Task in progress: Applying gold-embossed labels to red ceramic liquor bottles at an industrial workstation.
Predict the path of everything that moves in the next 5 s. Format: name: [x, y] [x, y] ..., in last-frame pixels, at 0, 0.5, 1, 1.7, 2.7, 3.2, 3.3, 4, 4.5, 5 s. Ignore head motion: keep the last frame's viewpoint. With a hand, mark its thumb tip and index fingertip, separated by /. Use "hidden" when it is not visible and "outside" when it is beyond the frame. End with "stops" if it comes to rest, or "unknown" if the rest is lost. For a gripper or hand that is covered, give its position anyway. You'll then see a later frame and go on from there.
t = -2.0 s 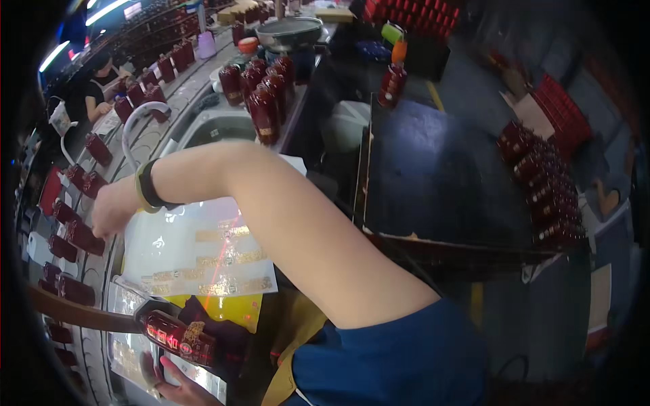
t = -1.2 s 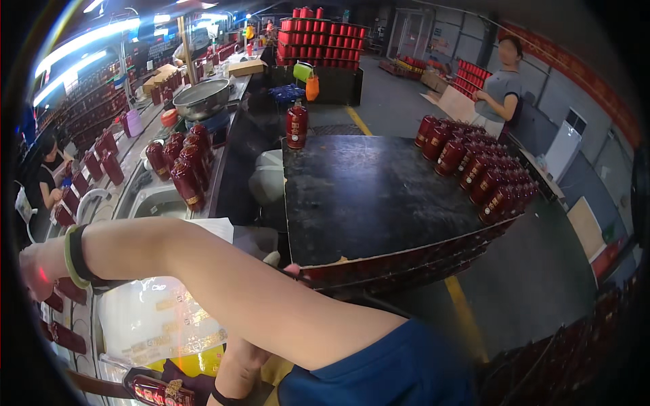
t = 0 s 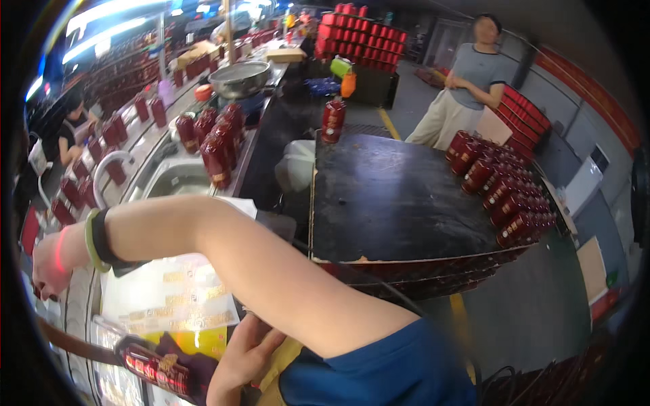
long gold band label with round emblem: [167, 369] [167, 369] [173, 361] [132, 329] [171, 211] [113, 337] [118, 343] [170, 362] stops
dark flat scraper card: hidden hidden hidden hidden hidden [112, 283] [121, 287] [184, 325] [187, 334] [185, 335]
left hand: [286, 330]/[280, 302] outside/[146, 404] [182, 385]/[160, 375] [145, 375]/[124, 364] [148, 380]/[131, 370] [126, 353]/[115, 337] [130, 362]/[117, 346] [167, 377]/[160, 376] stops
right hand: [48, 299]/[44, 293] [149, 322]/[155, 326] [176, 353]/[167, 336] [132, 295]/[141, 296] [154, 205]/[160, 201] [93, 310]/[105, 311] [101, 311]/[114, 310] [172, 340]/[176, 339] [172, 345]/[177, 345] [170, 346]/[175, 346]

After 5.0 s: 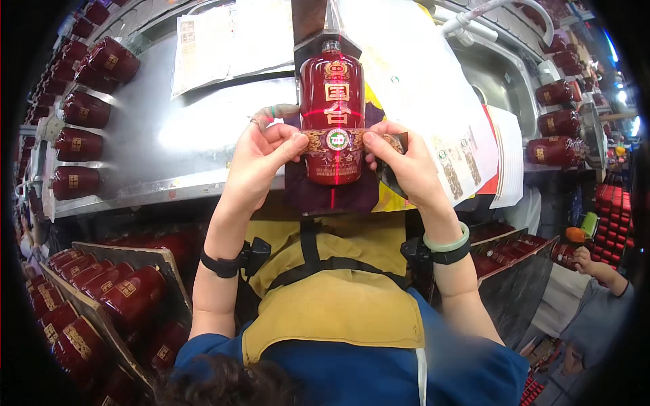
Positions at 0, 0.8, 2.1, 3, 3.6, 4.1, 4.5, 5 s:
dark flat scraper card: [393, 162] [391, 163] [389, 165] [398, 144] [383, 144] [384, 139] [383, 152] [337, 139]
left hand: [303, 138]/[293, 116] [300, 142]/[291, 114] [302, 139]/[292, 112] [286, 130]/[272, 102] [323, 149]/[295, 99] [317, 136]/[295, 95] [325, 144]/[294, 95] [294, 141]/[282, 103]
right hand: [365, 137]/[362, 140] [362, 139]/[359, 144] [361, 141]/[362, 144] [402, 131]/[390, 119] [347, 156]/[365, 132] [352, 136]/[360, 131] [364, 131]/[371, 126] [365, 162]/[350, 152]

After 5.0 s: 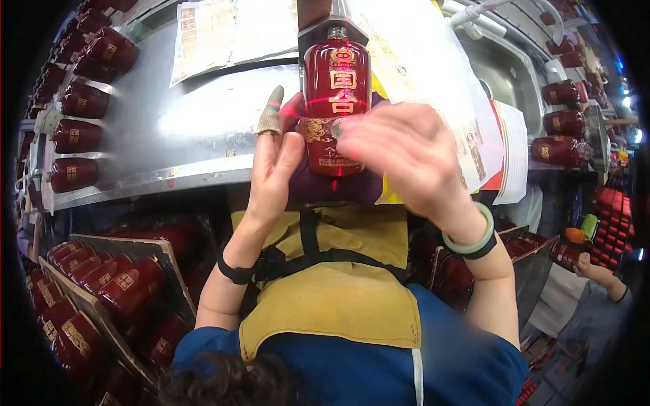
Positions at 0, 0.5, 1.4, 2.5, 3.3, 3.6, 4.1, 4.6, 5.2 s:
long gold band label with round emblem: [331, 130] [341, 133] [329, 132] [326, 134] [345, 132] [339, 131] [333, 132] [347, 134] [339, 126]
dark flat scraper card: [340, 128] [374, 162] [389, 132] [386, 139] [381, 134] [382, 137] [368, 142] [345, 118] [365, 74]
left hand: [294, 129]/[283, 90] [320, 198]/[314, 128] [329, 166]/[312, 113] [350, 176]/[355, 128] [333, 162]/[296, 98] [339, 172]/[295, 96] [264, 129]/[301, 103] [353, 193]/[295, 102] [332, 165]/[282, 105]
right hand: [369, 152]/[354, 142] [330, 183]/[379, 100] [348, 133]/[370, 98] [398, 108]/[373, 100] [383, 127]/[385, 115] [387, 123]/[389, 111] [371, 128]/[377, 116] [371, 137]/[358, 122] [373, 93]/[369, 82]

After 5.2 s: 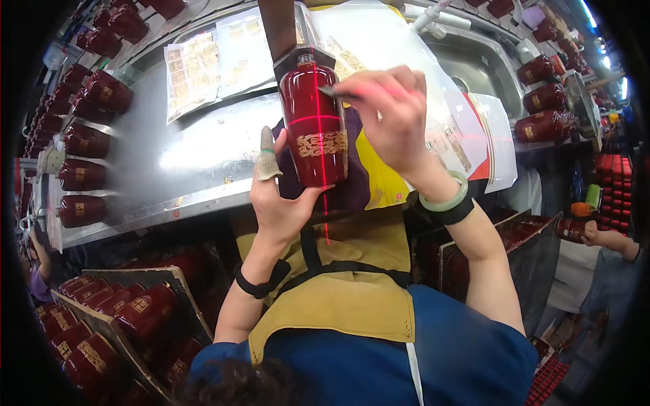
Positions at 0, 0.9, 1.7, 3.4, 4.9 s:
long gold band label with round emblem: [322, 143] [300, 151] [324, 142] [303, 148] [304, 141]
dark flat scraper card: [335, 92] hidden [329, 123] [328, 147] [316, 170]
left hand: [321, 179]/[269, 131] [309, 180]/[271, 133] [324, 176]/[278, 126] [307, 182]/[292, 138] [318, 177]/[275, 118]
right hand: [345, 108]/[339, 99] [306, 202]/[297, 195] [347, 129]/[339, 124] [349, 167]/[337, 161] [344, 183]/[333, 176]

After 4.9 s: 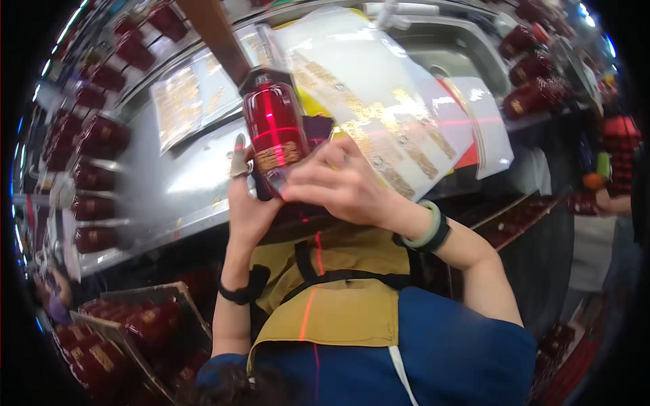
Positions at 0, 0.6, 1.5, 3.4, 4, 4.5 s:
long gold band label with round emblem: [277, 156] [283, 160] [296, 153] [277, 160] [302, 156] [299, 155]
dark flat scraper card: [278, 183] [281, 189] [277, 175] [292, 121] [368, 131] [314, 199]
left hand: [295, 188]/[246, 139] [295, 185]/[252, 145] [297, 190]/[250, 147] [295, 188]/[266, 154] [202, 115]/[190, 107] [190, 131]/[194, 112]
right hand: [308, 190]/[295, 185] [312, 186]/[292, 183] [303, 196]/[284, 191] [310, 121]/[303, 107] [337, 134]/[347, 113] [296, 212]/[280, 190]

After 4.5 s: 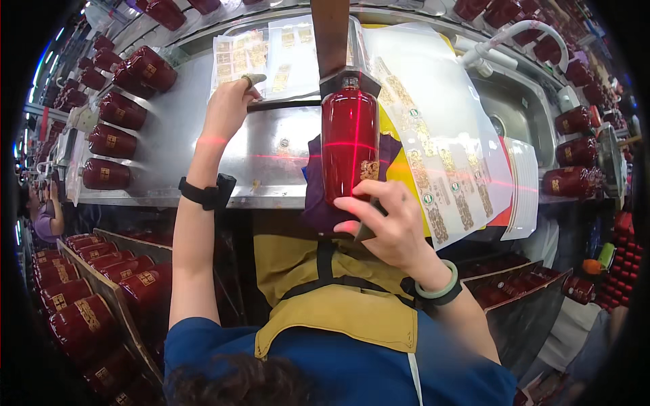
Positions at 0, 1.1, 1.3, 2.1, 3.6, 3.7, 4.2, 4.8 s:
dark flat scraper card: [370, 218] [405, 140] [397, 141] [400, 139] [401, 140] [398, 142] [372, 180] [371, 180]
small square gold label: [254, 93] [351, 138] [354, 141] [355, 134] stops
left hand: [250, 96]/[260, 78] [334, 121]/[319, 92] [343, 126]/[323, 100] [337, 121]/[331, 102] [342, 125]/[332, 101] [337, 124]/[330, 104] [347, 137]/[326, 106] [342, 133]/[323, 103]
right hand: [346, 223]/[342, 200] [373, 130]/[383, 107] [360, 135]/[379, 106] [365, 130]/[380, 107] [362, 136]/[379, 106] [368, 138]/[381, 110] [373, 164]/[376, 154] [372, 165]/[376, 154]

